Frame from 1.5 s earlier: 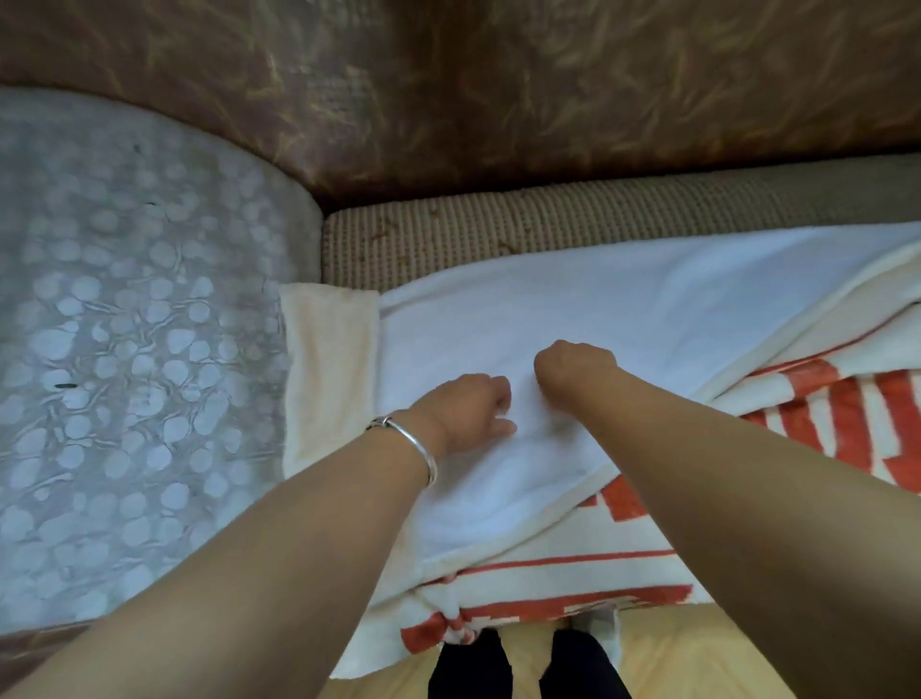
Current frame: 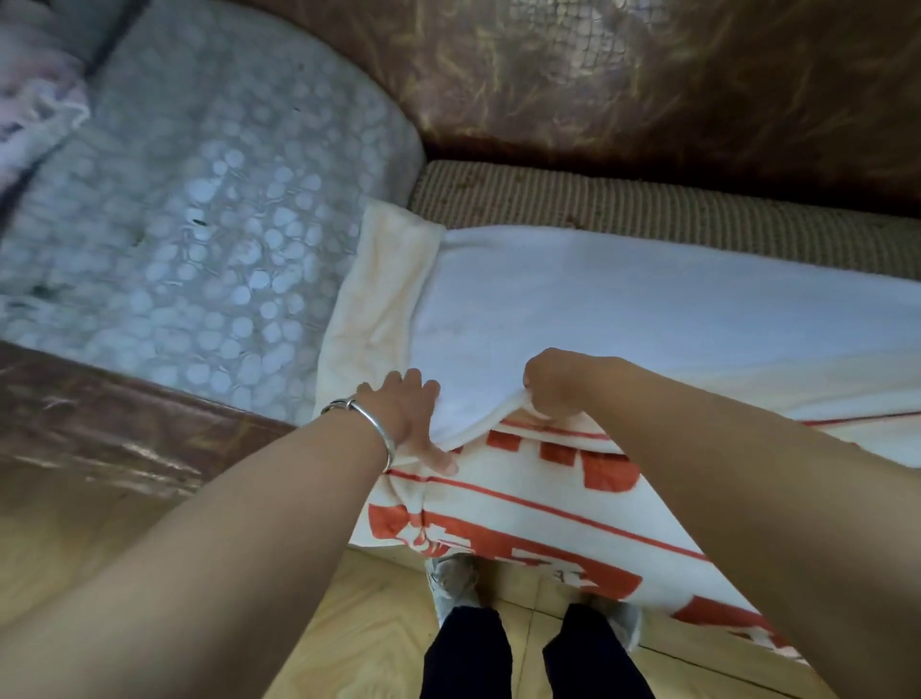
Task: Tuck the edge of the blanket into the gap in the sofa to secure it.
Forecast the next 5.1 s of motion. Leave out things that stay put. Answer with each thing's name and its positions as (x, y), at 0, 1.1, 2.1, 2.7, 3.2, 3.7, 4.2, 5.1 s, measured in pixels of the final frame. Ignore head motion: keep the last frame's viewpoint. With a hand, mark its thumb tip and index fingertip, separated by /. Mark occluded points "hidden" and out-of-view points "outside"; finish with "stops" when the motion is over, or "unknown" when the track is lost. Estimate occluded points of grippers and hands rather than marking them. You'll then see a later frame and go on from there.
cream blanket with red print: (633, 368) (567, 405) (572, 350) (580, 350) (565, 358) (585, 368) (608, 372) (571, 286)
left hand: (455, 465)/(432, 392) (383, 380)/(381, 381) (422, 207)/(417, 189) (404, 170)/(384, 165) (397, 241)/(381, 231) (426, 257)/(418, 241) (384, 249)/(389, 265) (425, 149)/(413, 134)
right hand: (542, 390)/(541, 405) (618, 397)/(616, 397) (631, 208)/(642, 194) (561, 257)/(568, 243) (552, 266)/(567, 244) (554, 343)/(562, 267) (615, 260)/(612, 278) (644, 120)/(647, 127)

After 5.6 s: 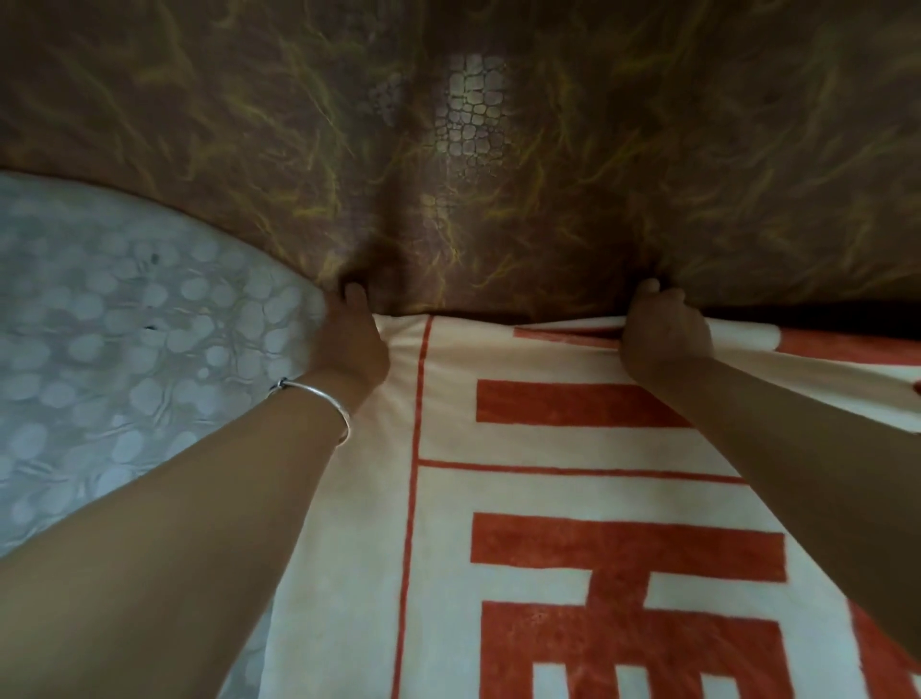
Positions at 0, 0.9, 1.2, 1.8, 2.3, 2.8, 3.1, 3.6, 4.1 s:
cream blanket with red print: (604, 519) (761, 580) outside outside outside outside outside outside outside
left hand: (370, 336)/(351, 292) (577, 418)/(588, 359) (861, 456)/(871, 386) outside outside outside outside outside outside
right hand: (645, 307)/(651, 292) (752, 419)/(727, 371) outside outside outside outside outside outside outside

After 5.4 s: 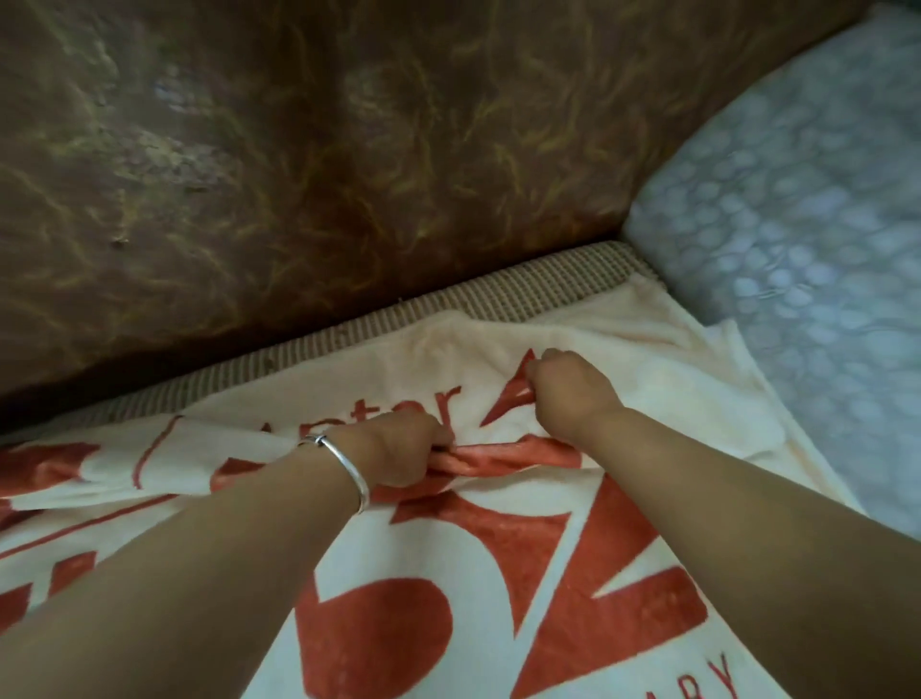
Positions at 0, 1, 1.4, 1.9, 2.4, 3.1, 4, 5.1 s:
cream blanket with red print: (446, 526) (609, 478) (629, 477) (611, 474) (560, 479) (519, 477) (529, 467) (544, 408)
left hand: (439, 456)/(454, 444) (626, 317)/(602, 299) (678, 333)/(685, 275) (716, 385)/(685, 335) (631, 339)/(650, 339) (553, 358)/(549, 345) (506, 326)/(496, 318) (524, 262)/(510, 259)
right hand: (550, 389)/(530, 376) (708, 390)/(737, 370) (728, 400)/(731, 394) (711, 373)/(709, 381) (664, 335)/(658, 323) (714, 253)/(703, 246) (715, 262)/(704, 263) (639, 255)/(648, 236)

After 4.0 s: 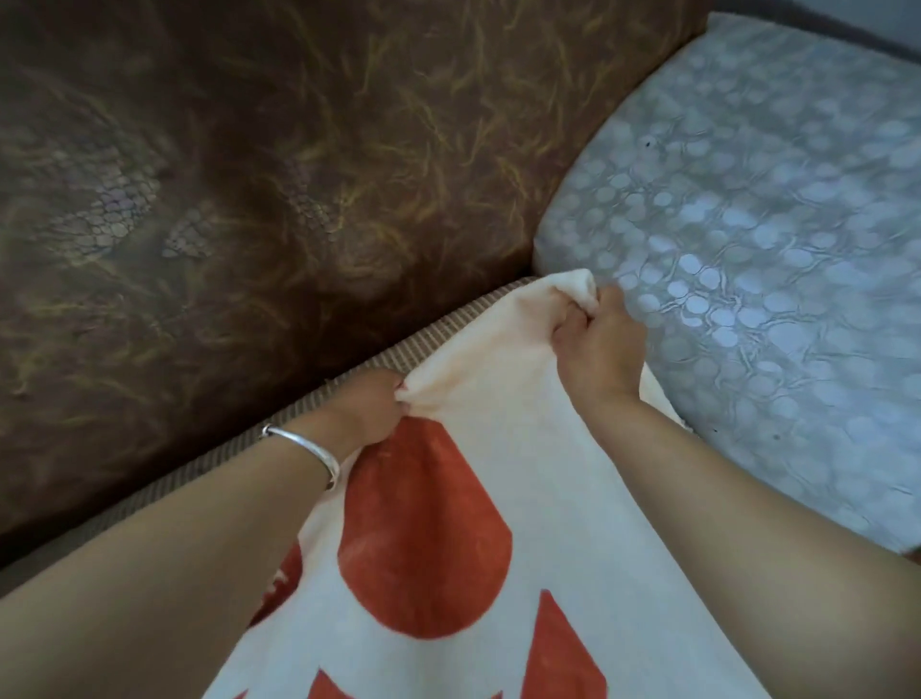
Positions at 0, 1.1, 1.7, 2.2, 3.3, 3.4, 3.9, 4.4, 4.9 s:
cream blanket with red print: (446, 540) (479, 463) (435, 474) (329, 535) (203, 606) (200, 616) (142, 666) (63, 686) (131, 645)
left hand: (408, 396)/(403, 387) (435, 321)/(424, 319) (360, 377)/(358, 350) (243, 432)/(243, 417) (112, 473)/(119, 438) (140, 483)/(148, 454) (22, 591)/outside outside outside
right hand: (583, 299)/(580, 299) (545, 290)/(553, 269) (522, 282)/(525, 275) (341, 359)/(340, 358) (346, 355)/(360, 358) (340, 359)/(357, 362) (101, 561)/(101, 512) (60, 538)/(47, 514) (94, 546)/(90, 510)

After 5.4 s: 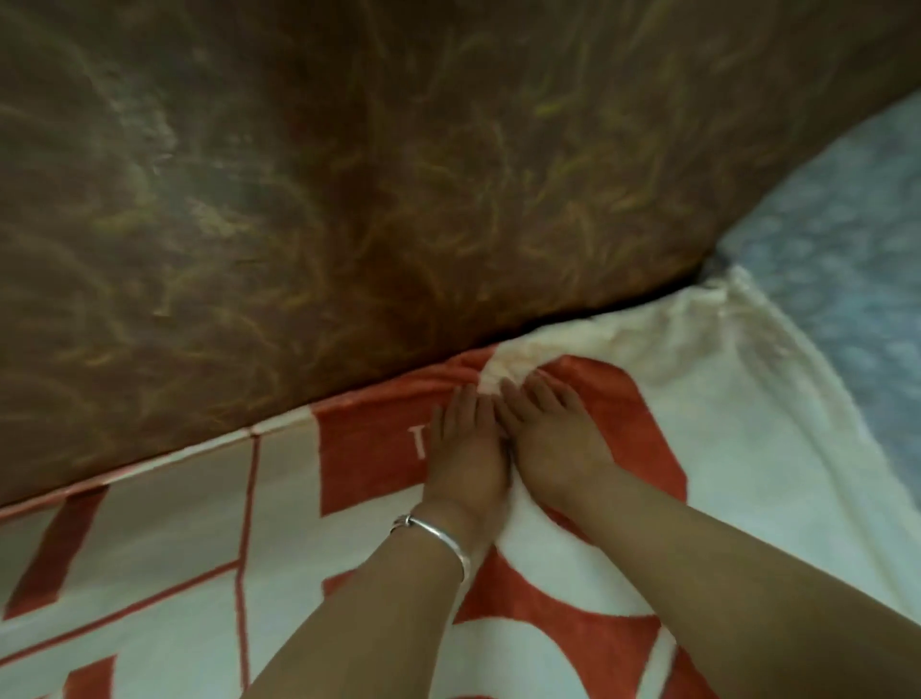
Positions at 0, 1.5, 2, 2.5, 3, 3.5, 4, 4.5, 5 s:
cream blanket with red print: (504, 555) (739, 553) (742, 549) (733, 535) (727, 503) (721, 472) (728, 475) (729, 534) (728, 535)
left hand: (499, 422)/(489, 382) (818, 457)/(822, 444) (849, 434)/(842, 420) (813, 405)/(845, 383) (746, 329)/(724, 300) (718, 319)/(708, 320) (722, 308)/(703, 270) (739, 357)/(705, 317) outside
right hand: (504, 427)/(493, 395) (863, 480)/(856, 461) (809, 451)/(778, 426) (857, 451)/(890, 457) (875, 464)/(870, 468) (839, 433)/(879, 434) (855, 385)/(825, 358) outside/(888, 419) outside

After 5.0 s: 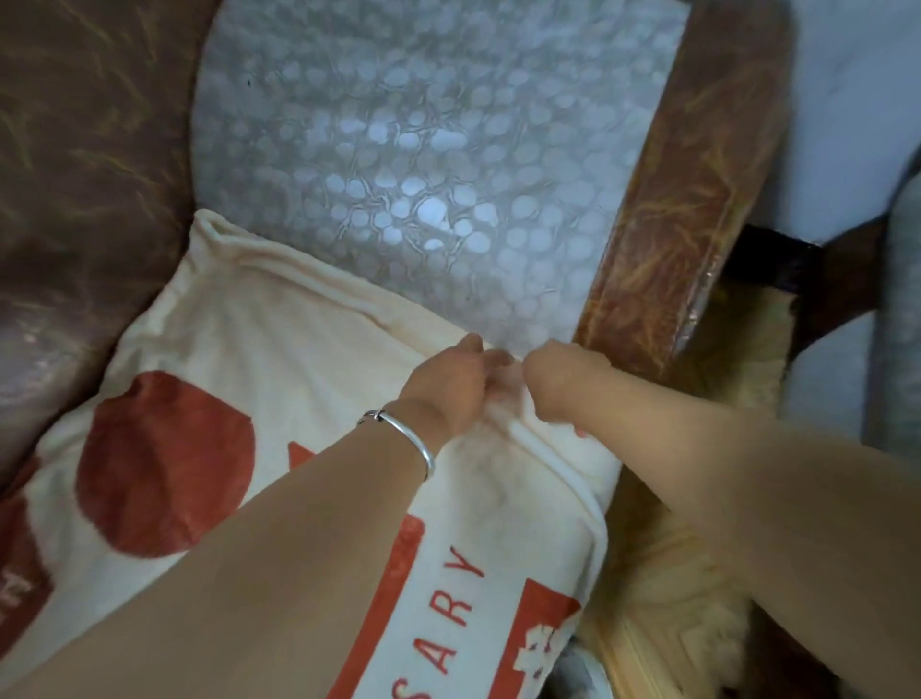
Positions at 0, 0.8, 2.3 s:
cream blanket with red print: (273, 454) (304, 468) outside
left hand: (498, 373)/(516, 353) (540, 407)/(555, 368) outside
right hand: (539, 390)/(532, 383) (590, 379)/(574, 367) outside

